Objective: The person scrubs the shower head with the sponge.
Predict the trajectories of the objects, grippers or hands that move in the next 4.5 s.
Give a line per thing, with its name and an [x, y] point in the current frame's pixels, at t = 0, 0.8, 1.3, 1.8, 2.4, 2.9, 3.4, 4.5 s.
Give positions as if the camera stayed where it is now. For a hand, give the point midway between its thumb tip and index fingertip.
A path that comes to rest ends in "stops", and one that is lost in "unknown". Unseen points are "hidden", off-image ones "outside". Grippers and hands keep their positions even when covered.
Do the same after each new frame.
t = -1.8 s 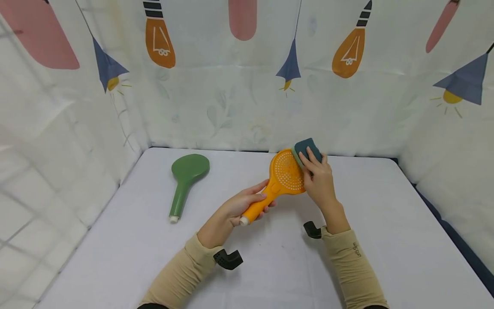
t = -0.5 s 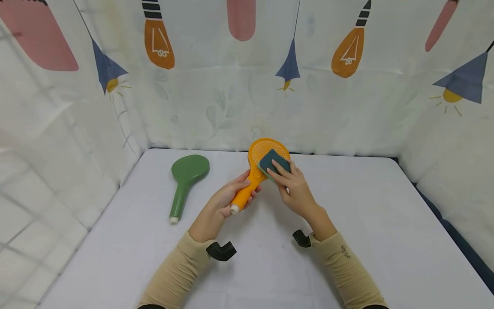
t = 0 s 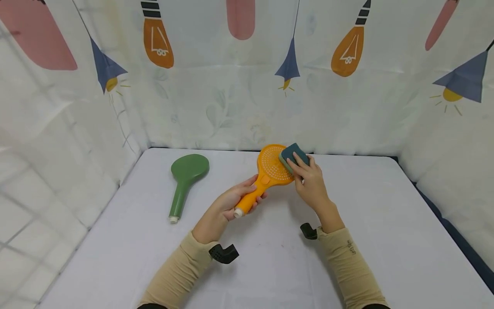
orange shower head: [268, 175] [273, 184] [277, 183] [264, 181] [261, 168] [256, 165] [254, 166] [233, 160]
teal and green sponge: [295, 159] [274, 165] [306, 155] [275, 165] [292, 158] [290, 158] [285, 159] [261, 179]
left hand: [253, 181] [259, 187] [260, 188] [254, 182] [244, 173] [246, 176] [248, 180] [222, 164]
right hand: [285, 166] [265, 177] [292, 163] [267, 178] [283, 166] [281, 166] [276, 169] [255, 192]

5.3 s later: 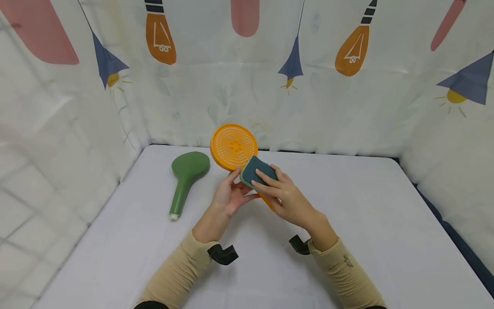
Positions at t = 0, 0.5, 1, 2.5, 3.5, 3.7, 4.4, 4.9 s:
orange shower head: [239, 158] [237, 157] [239, 157] [227, 156] [226, 157] [228, 157] [237, 160] [225, 156]
teal and green sponge: [259, 173] [269, 184] [264, 174] [276, 183] [271, 184] [271, 181] [275, 185] [275, 181]
left hand: [234, 166] [226, 163] [229, 164] [219, 162] [217, 161] [220, 161] [228, 165] [217, 159]
right hand: [251, 192] [266, 197] [257, 189] [270, 187] [265, 201] [265, 196] [271, 196] [270, 192]

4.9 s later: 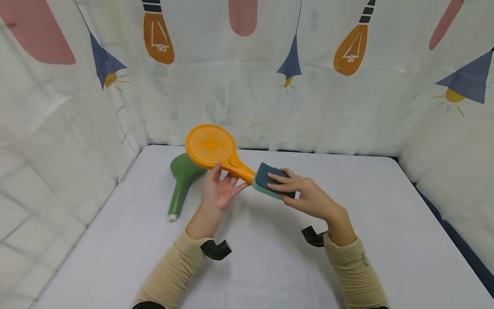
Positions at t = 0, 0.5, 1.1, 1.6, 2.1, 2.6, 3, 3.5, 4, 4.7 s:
orange shower head: [223, 156] [236, 162] [225, 156] [232, 156] [235, 157] [236, 159] [234, 158] [233, 156] [225, 157] [225, 159]
teal and green sponge: [273, 181] [263, 175] [273, 182] [274, 173] [279, 169] [280, 169] [281, 169] [280, 169] [271, 177] [269, 177]
left hand: [215, 159] [231, 168] [222, 164] [225, 160] [225, 159] [222, 158] [223, 163] [225, 163] [220, 161] [216, 159]
right hand: [268, 193] [257, 189] [269, 192] [272, 182] [277, 178] [277, 178] [278, 178] [277, 179] [266, 188] [263, 190]

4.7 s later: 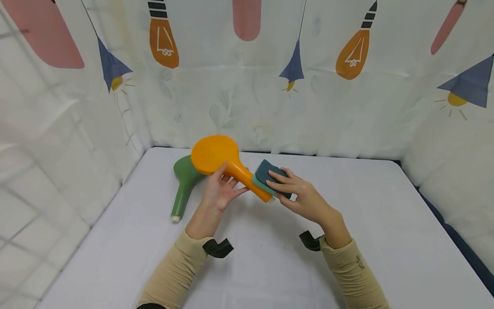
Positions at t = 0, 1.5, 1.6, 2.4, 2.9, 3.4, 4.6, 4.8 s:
orange shower head: [228, 161] [231, 161] [234, 161] [231, 160] [228, 162] [224, 159] [219, 155] [224, 156]
teal and green sponge: [272, 179] [269, 184] [269, 185] [271, 185] [257, 181] [272, 183] [268, 182] [265, 180]
left hand: [219, 161] [219, 160] [221, 161] [218, 159] [224, 163] [212, 157] [209, 154] [215, 156]
right hand: [266, 191] [265, 195] [265, 192] [265, 189] [250, 199] [270, 198] [266, 195] [263, 193]

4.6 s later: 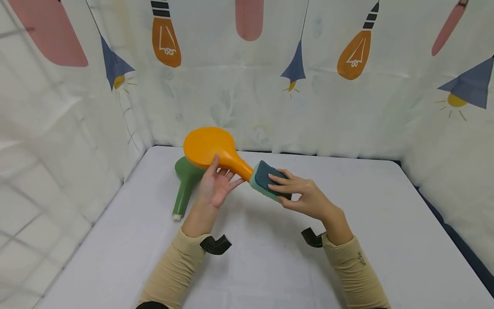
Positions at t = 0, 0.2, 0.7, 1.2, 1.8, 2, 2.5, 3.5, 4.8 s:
orange shower head: [222, 154] [226, 155] [236, 160] [235, 160] [233, 160] [229, 160] [231, 162] [238, 172] [236, 180]
teal and green sponge: [270, 181] [267, 179] [268, 180] [271, 178] [269, 188] [276, 184] [283, 167] [328, 158] [348, 181]
left hand: [211, 153] [217, 155] [227, 160] [228, 161] [223, 160] [225, 160] [226, 164] [229, 174] [227, 181]
right hand: [268, 194] [265, 192] [264, 193] [266, 190] [267, 204] [273, 197] [279, 175] [319, 159] [335, 183]

